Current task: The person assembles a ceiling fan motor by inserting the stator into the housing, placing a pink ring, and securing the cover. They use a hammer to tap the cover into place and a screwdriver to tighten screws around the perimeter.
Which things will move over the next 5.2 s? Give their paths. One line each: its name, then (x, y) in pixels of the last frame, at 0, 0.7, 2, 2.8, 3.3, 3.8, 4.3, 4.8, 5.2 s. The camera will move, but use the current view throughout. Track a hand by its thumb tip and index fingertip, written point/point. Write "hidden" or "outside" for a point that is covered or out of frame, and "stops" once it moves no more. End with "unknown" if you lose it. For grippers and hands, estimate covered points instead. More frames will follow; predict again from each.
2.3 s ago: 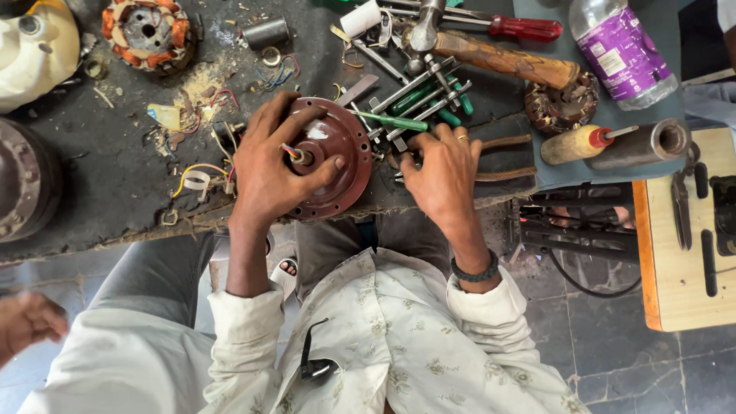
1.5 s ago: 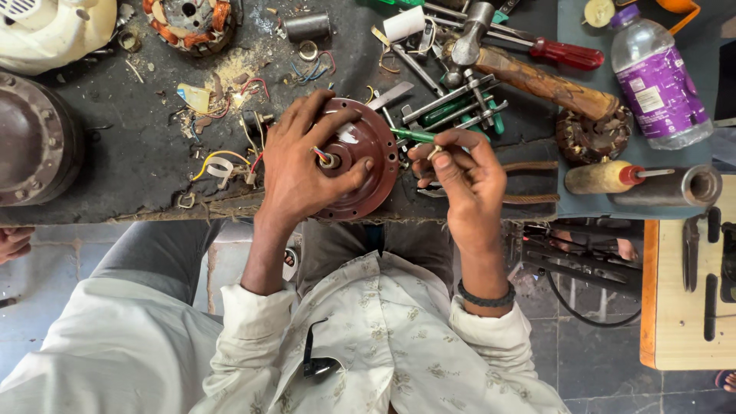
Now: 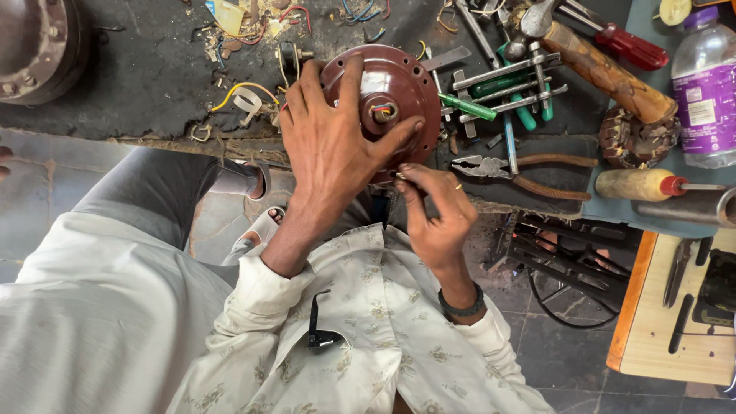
maroon ceiling fan motor housing: (377, 113) (380, 116) (396, 111) (389, 101) (383, 106) stops
small metal screw: (399, 175) (385, 181) hidden (388, 168) (389, 166) (395, 166) (392, 162) (395, 167) (391, 159)
left hand: (414, 126)/(352, 56) (430, 139)/(392, 35) (430, 125)/(401, 33) (427, 120)/(396, 26) (423, 117)/(391, 25) (420, 113)/(384, 23) (421, 113)/(386, 32) (407, 97)/(386, 33) (380, 51)/outside
right hand: (402, 181)/(408, 172) (391, 189)/(391, 178) (393, 172)/(411, 173) (384, 169)/(408, 172) (389, 167)/(402, 167) (390, 171)/(405, 165) (394, 172)/(404, 168) (395, 176)/(403, 166) (412, 171)/(422, 159)

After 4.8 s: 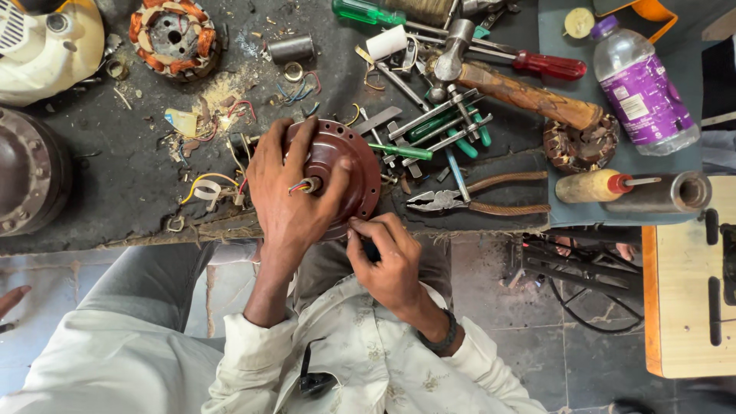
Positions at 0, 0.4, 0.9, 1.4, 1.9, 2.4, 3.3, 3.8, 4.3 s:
maroon ceiling fan motor housing: (324, 178) (320, 175) (203, 139) (310, 208) (320, 191) (309, 186) (333, 192) (328, 189) (325, 187)
small metal screw: (351, 224) (341, 219) (329, 243) (316, 268) hidden hidden (360, 244) (351, 239) (344, 238)
left hand: (344, 164)/(311, 120) (306, 136)/(280, 88) (144, 93)/(174, 73) (300, 184)/(299, 164) (334, 181)/(318, 134) (255, 206)/(247, 167) (279, 197)/(273, 172) (262, 181)/(262, 172) (261, 183)/(258, 179)
right hand: (354, 231)/(356, 222) (365, 225)/(371, 212) (397, 202)/(401, 194) (358, 258)/(394, 193) (320, 239)/(364, 168) (303, 213)/(323, 172) (366, 194)/(371, 181) (344, 184)/(353, 169) (329, 181)/(340, 166)

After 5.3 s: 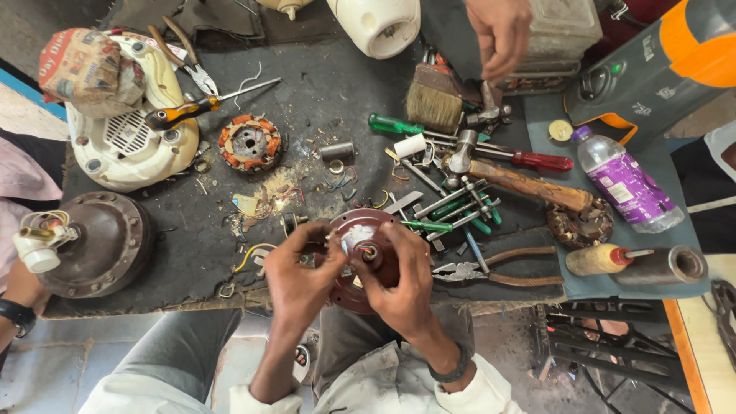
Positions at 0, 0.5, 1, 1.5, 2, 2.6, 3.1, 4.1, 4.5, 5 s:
small metal screw: (330, 236) (337, 240) (313, 259) (319, 273) (316, 246) stops
small metal screw: hidden hidden (395, 228) (403, 237) (405, 238) (408, 239) (420, 236) (422, 235) (392, 226) (387, 225)
left hand: (337, 241)/(331, 230) (335, 244)/(332, 229) (310, 256)/(307, 249) (322, 273)/(313, 286) (317, 243)/(310, 251) (316, 247)/(311, 243) (312, 252)/(314, 241) stops
right hand: (359, 261)/(381, 232) (370, 255)/(371, 225) (403, 232)/(398, 223) (415, 236)/(412, 226) (414, 237)/(412, 228) (420, 236)/(422, 227) (431, 234)/(423, 227) (430, 231)/(425, 226) (397, 230)/(392, 226) (387, 229)/(390, 224)

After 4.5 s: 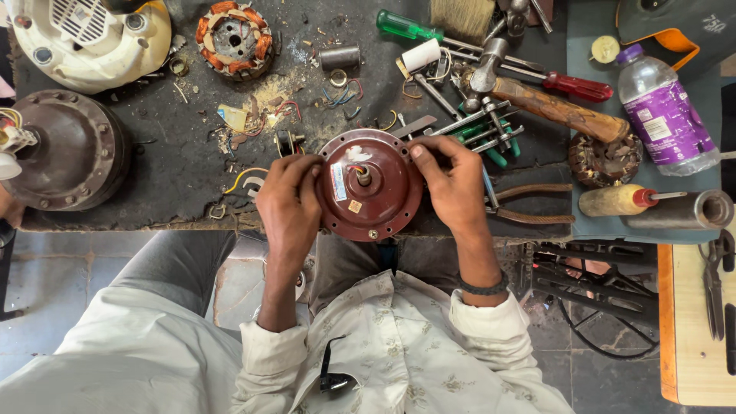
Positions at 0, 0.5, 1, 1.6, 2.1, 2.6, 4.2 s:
black and orange screwdriver: (144, 0) (144, 0) (144, 0) (144, 0) (144, 0) (144, 0) (443, 74)
left hand: (314, 167)/(315, 157) (315, 168)/(319, 155) (315, 167)/(318, 155) (318, 173)/(326, 147) (376, 189)/(380, 175) (379, 190)/(380, 166) outside
right hand: (415, 149)/(410, 145) (404, 148)/(408, 142) (406, 151)/(407, 144) (404, 145)/(414, 143) (402, 148)/(415, 148) (406, 151)/(415, 146) (431, 180)/(522, 89)

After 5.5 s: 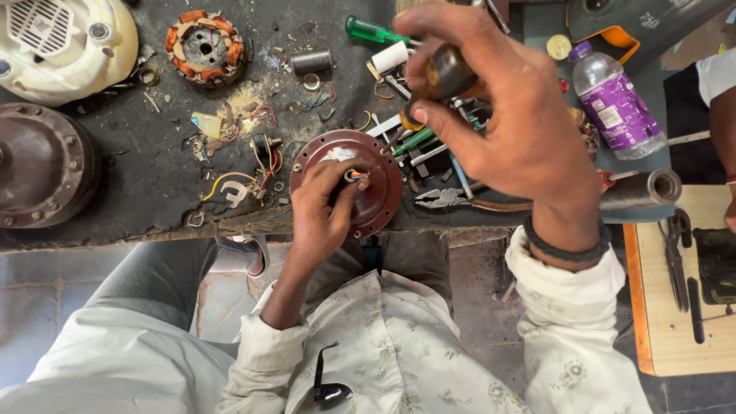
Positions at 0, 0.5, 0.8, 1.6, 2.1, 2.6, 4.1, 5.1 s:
black and orange screwdriver: (421, 108) (410, 108) (414, 111) (419, 114) (451, 138) (443, 124) (431, 150) (451, 135)
small metal screw: (383, 152) (378, 151) (380, 151) (382, 152) (410, 157) (401, 159) (393, 162) (408, 156)
right hand: (408, 106)/(421, 30) (394, 104)/(414, 20) (402, 92)/(419, 11) (410, 95)/(428, 11) (463, 95)/(445, 124) outside/(425, 52) (472, 73)/(443, 124) (494, 43)/(450, 99)

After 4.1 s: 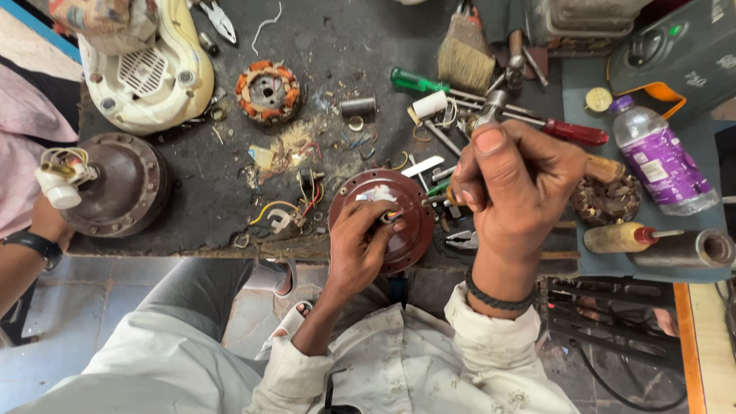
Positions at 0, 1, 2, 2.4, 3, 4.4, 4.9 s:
black and orange screwdriver: (455, 195) (468, 188) (461, 191) (464, 193) (460, 188) (489, 227) (463, 226)
small metal screw: (424, 202) (435, 200) (432, 201) (434, 202) (437, 202) (378, 169) (378, 169)
left hand: (397, 225)/(394, 211) (402, 225)/(402, 211) (404, 225)/(384, 215) (405, 224)/(388, 211) (394, 229)/(398, 214) (413, 257)/(368, 203) (417, 243)/(365, 203)
right hand: (494, 132)/(470, 172) (514, 109)/(476, 151) (495, 116)/(465, 146) (508, 115)/(473, 151) (490, 141)/(468, 174) (581, 177)/(531, 215) (508, 174)/(473, 207)

